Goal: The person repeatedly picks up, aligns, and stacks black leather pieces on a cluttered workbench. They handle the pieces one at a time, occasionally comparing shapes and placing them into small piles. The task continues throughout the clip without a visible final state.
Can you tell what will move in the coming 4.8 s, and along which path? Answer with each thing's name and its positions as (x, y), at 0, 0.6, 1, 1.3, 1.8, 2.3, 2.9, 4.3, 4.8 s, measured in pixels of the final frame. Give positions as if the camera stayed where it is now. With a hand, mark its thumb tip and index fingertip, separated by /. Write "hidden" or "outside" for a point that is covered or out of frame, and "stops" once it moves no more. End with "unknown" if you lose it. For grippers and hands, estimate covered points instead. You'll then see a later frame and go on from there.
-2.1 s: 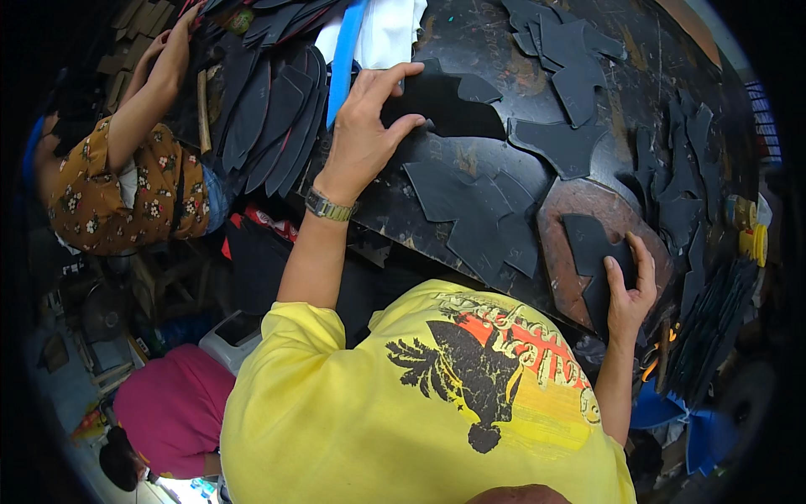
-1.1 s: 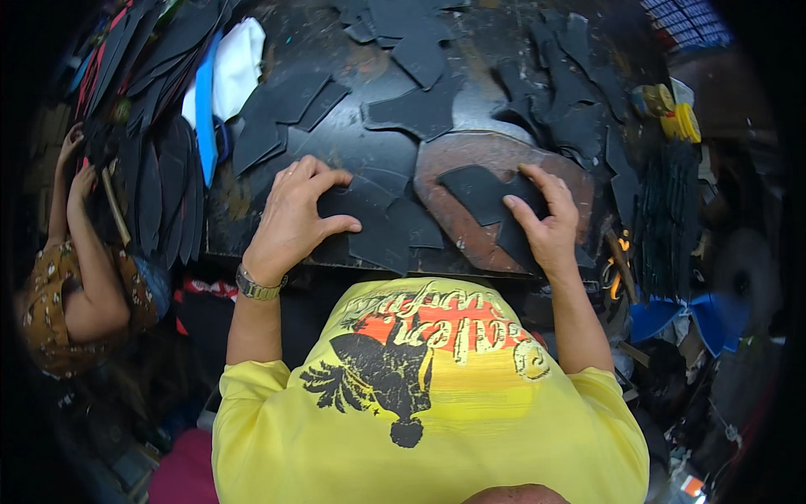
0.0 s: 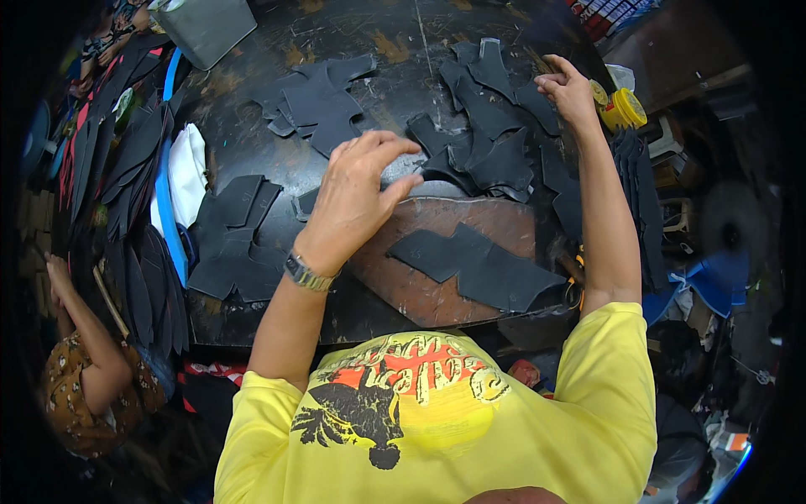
Y-shaped black leather stack: (492, 69) (494, 60) (477, 19) (421, 32) (401, 38) (408, 37) (394, 40) (378, 39) (378, 39)
thick Y-shaped black leather stack: (538, 108) (538, 108) (538, 108) (538, 108) (538, 108) hidden hidden (471, 20) (374, 50)
left hand: (413, 182)/(412, 152) (408, 172)/(414, 160) (419, 178)/(425, 168) (415, 176)/(421, 164) (309, 121)/(283, 119) (315, 127)/(295, 114) (323, 131)/(316, 114) (350, 133)/(346, 114) (329, 119)/(340, 108)
right hand: (537, 81)/(542, 57) (491, 82)/(512, 49) (496, 26)/outside (441, 28)/outside (341, 112)/(338, 63) (433, 49)/(438, 15) (443, 47)/(429, 13) (523, 16)/(542, 8) (436, 27)/(432, 6)

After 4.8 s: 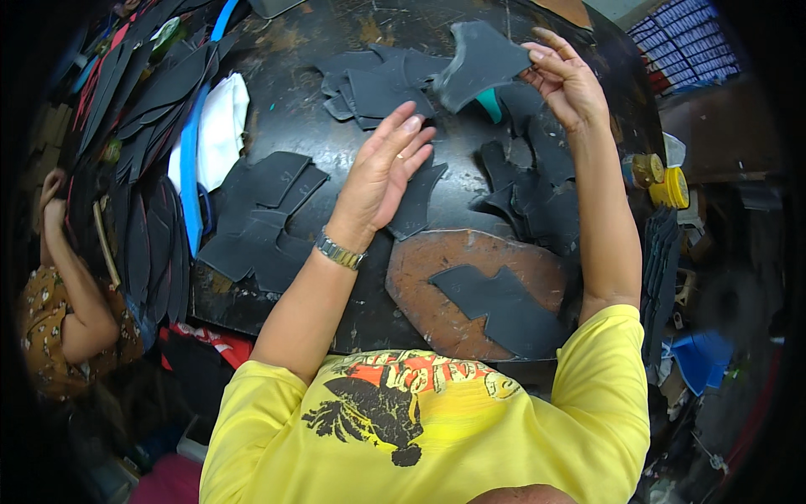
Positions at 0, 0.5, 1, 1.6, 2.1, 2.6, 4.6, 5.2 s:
thick Y-shaped black leather stack: (479, 63) (413, 140) (418, 143) (419, 143) (418, 138) (413, 137) (421, 117) (475, 34)
Y-shaped black leather stack: (521, 101) (524, 94) (515, 64) (512, 59) (516, 47) (503, 35) (542, 57) (542, 57)
green-backed black leather piece: (492, 103) (477, 89) (518, 104) stops
left hand: (406, 119)/(413, 106) (394, 118)/(407, 101) (398, 119)/(411, 103) (398, 121)/(413, 105) (393, 119)/(405, 101) (387, 118)/(403, 101) (372, 110)/(406, 94) (377, 114)/(409, 107)
right hand: (534, 54)/(534, 29) (479, 110)/(476, 68) (543, 76)/(545, 43) (536, 78)/(535, 47) (543, 66)/(537, 34) (529, 51)/(528, 21) (441, 138)/(444, 87) (499, 41)/(498, 8)

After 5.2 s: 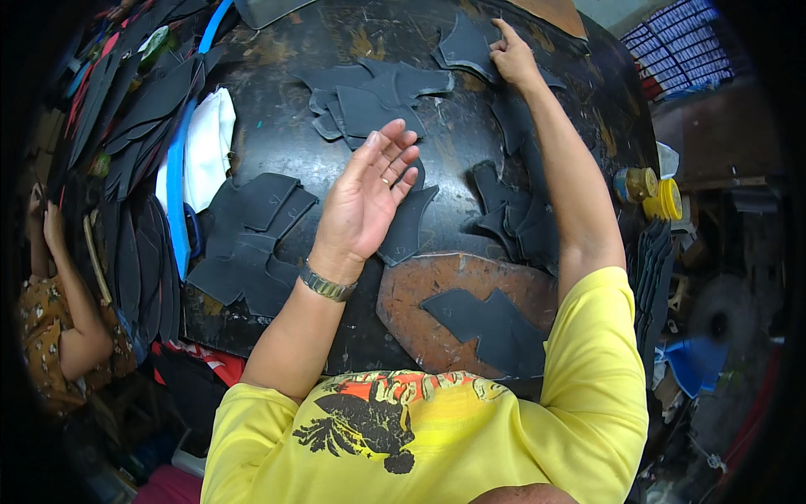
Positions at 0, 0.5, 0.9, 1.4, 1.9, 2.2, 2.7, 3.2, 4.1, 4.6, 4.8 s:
large angular black leather piece: (239, 273) (239, 273) (239, 273) (239, 273) (239, 273) (239, 273) (239, 273) (239, 273) (239, 273) (246, 278) (271, 287)
green-backed black leather piece: (509, 117) (509, 117) (511, 108) (576, 47) hidden hidden hidden hidden hidden hidden hidden
left hand: (367, 135)/(400, 126) (372, 138)/(399, 128) (373, 139)/(398, 129) (378, 142)/(401, 133) (342, 138)/(347, 121) (305, 123)/(302, 106) (519, 383)/(538, 374) (250, 306)/(246, 297) (232, 284)/(222, 263) (242, 297)/(227, 283) (265, 324)/(256, 331)
right hand: (492, 52)/(492, 18) (529, 103)/(546, 72) (502, 110)/(505, 95) (590, 49)/(587, 36) (530, 70)/(543, 47) (494, 60)/(510, 23) (438, 141)/(431, 88) (460, 202)/(461, 153) (333, 316)/(312, 269) (294, 303)/(271, 256) (299, 308)/(290, 243)

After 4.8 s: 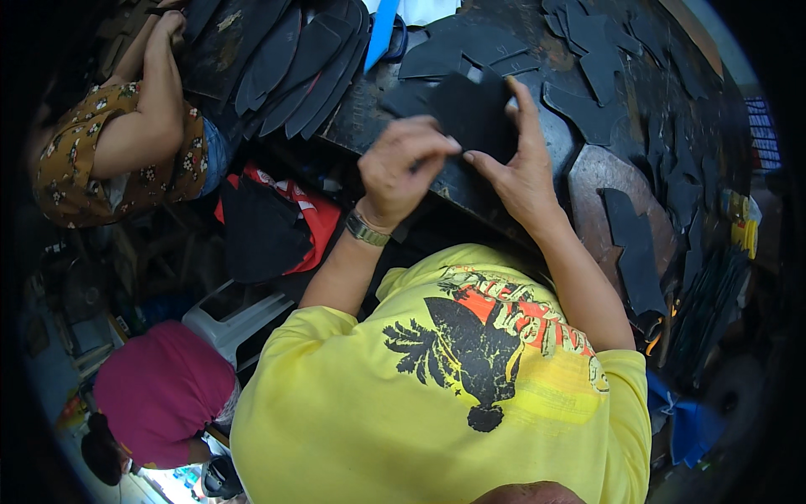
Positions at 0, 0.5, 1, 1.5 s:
large angular black leather piece: (471, 113) (547, 85) (476, 149) (682, 55)
large angular black leather piece: (413, 101) (440, 141) (442, 142) (671, 54)
left hand: (443, 147)/(447, 140) (428, 164)/(404, 107) (432, 168)/(421, 141) (458, 142)/(461, 120)
right hand: (475, 154)/(511, 84) (552, 138)/(580, 93) (502, 165)/(519, 114) (698, 93)/(711, 86)

